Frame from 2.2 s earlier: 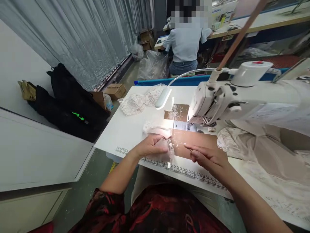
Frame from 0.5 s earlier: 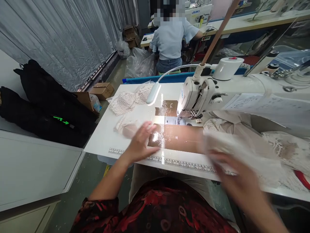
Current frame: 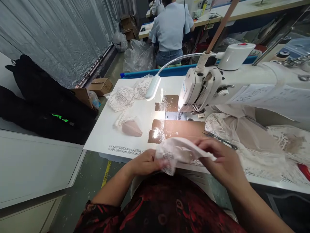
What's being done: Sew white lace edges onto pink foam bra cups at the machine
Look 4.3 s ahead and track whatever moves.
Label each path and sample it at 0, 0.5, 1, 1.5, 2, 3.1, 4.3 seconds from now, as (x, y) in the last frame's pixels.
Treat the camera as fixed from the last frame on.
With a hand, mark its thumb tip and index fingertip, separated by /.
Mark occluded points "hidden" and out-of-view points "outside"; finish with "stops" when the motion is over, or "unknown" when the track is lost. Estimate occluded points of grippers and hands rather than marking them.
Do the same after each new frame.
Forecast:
pink foam bra cup with white lace: (180, 153) (182, 172) (181, 153) (180, 152) (181, 148) (182, 157) (175, 160)
left hand: (166, 163)/(172, 167) (165, 172)/(179, 139) (170, 160)/(175, 161) (168, 147)/(168, 148) (157, 146)/(164, 144) (177, 149)/(176, 154) (171, 147)/(162, 157)
right hand: (195, 155)/(200, 156) (189, 171)/(182, 164) (187, 150)/(184, 136) (191, 150)/(187, 149) (195, 147)/(190, 146) (188, 152)/(180, 151) (182, 159)/(180, 164)

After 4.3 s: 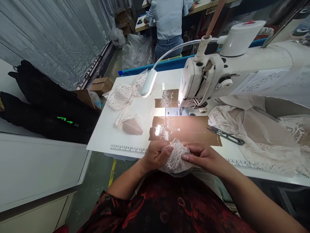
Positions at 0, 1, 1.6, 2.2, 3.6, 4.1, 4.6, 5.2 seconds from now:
pink foam bra cup with white lace: (176, 158) (176, 151) (176, 159) (178, 161) (168, 120) (169, 120) (168, 114) (165, 114)
left hand: (171, 145)/(163, 155) (162, 163)/(160, 147) (175, 157)/(174, 150) (178, 151)/(177, 153) (185, 128)/(180, 132) (180, 120)/(183, 116) (178, 116)/(182, 113) (175, 115)/(175, 107)
right hand: (183, 157)/(182, 162) (182, 153)/(186, 154) (177, 150)/(180, 156) (178, 148)/(178, 153) (188, 126)/(182, 129) (190, 122)/(181, 120) (190, 122)/(182, 120) (189, 121)/(181, 117)

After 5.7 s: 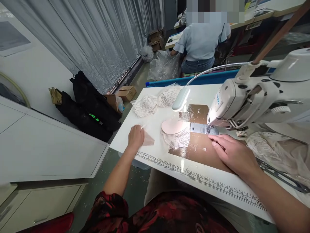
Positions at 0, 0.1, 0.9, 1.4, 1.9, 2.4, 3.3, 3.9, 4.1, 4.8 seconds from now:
pink foam bra cup with white lace: (146, 138) (145, 140) (175, 157) (206, 174) (206, 186) (197, 169) (211, 173) (209, 165) (202, 182) (198, 182)
pink foam bra cup with white lace: (175, 132) (175, 132) (160, 129) (150, 129) stops
left hand: (143, 129)/(143, 129) (137, 132)/(139, 136) (164, 142)/(163, 134) (178, 160)/(182, 157) (192, 186)/(193, 154) (185, 174)/(187, 157) (182, 161)/(191, 159) (189, 175)/(193, 160) (191, 175)/(195, 164) (200, 184)/(198, 176)
right hand: (215, 142)/(208, 137) (209, 149)/(204, 141) unknown

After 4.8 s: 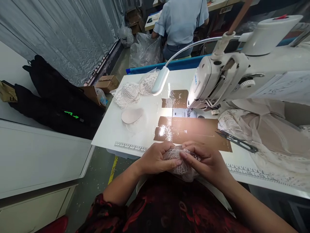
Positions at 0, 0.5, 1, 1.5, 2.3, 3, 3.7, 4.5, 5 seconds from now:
pink foam bra cup with white lace: (180, 162) (181, 164) (187, 163) (191, 161) (174, 116) (175, 115) (175, 111) (184, 136) (184, 138)
left hand: (182, 164)/(180, 157) (179, 152)/(182, 152) (184, 150)/(186, 151) (191, 146)/(186, 149) (196, 128)/(194, 131) (187, 120)/(190, 117) (184, 117)/(188, 111) (187, 131)/(190, 129) (186, 127)/(190, 119)
right hand: (182, 153)/(183, 158) (181, 149)/(183, 152) (186, 147)/(184, 149) (189, 142)/(190, 147) (201, 124)/(191, 125) (201, 125)/(190, 121) stops

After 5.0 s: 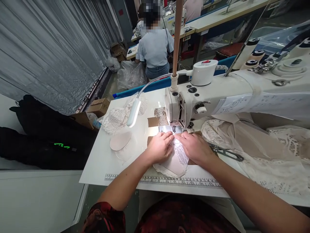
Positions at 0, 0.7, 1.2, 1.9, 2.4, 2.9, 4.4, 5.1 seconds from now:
pink foam bra cup with white lace: (173, 157) (170, 148) (167, 149) (167, 147) (164, 145) (164, 146) (165, 147) (162, 137)
left hand: (172, 146)/(175, 136) (169, 146)/(174, 140) (170, 146)/(169, 149) (171, 151)/(176, 149) (171, 153)/(179, 148) (171, 152)/(179, 148) (167, 144)/(174, 137) (171, 141)/(167, 145)
right hand: (185, 141)/(177, 138) (186, 140)/(180, 141) (185, 143)/(178, 140) (191, 155)/(183, 154) (192, 154)/(181, 154) (190, 149)/(182, 149) (185, 147)/(183, 151) (188, 144)/(180, 141)

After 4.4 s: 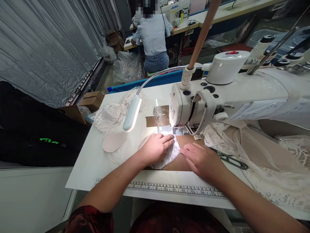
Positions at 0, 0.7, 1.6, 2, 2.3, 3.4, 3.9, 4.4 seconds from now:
pink foam bra cup with white lace: (164, 150) (161, 139) (160, 141) (159, 139) (159, 138) (156, 131) (155, 129) (163, 148)
left hand: (166, 147)/(174, 140) (171, 144)/(166, 148) (168, 147)/(170, 146) (168, 150)/(176, 147) (170, 150)/(176, 146) (167, 140)/(173, 137) (166, 138)/(172, 132) (170, 147)/(167, 147)
right hand: (187, 152)/(184, 156) (189, 148)/(181, 144) (186, 152)/(178, 152) (186, 154)/(178, 152) (188, 150)/(178, 146) (184, 143)/(175, 138) stops

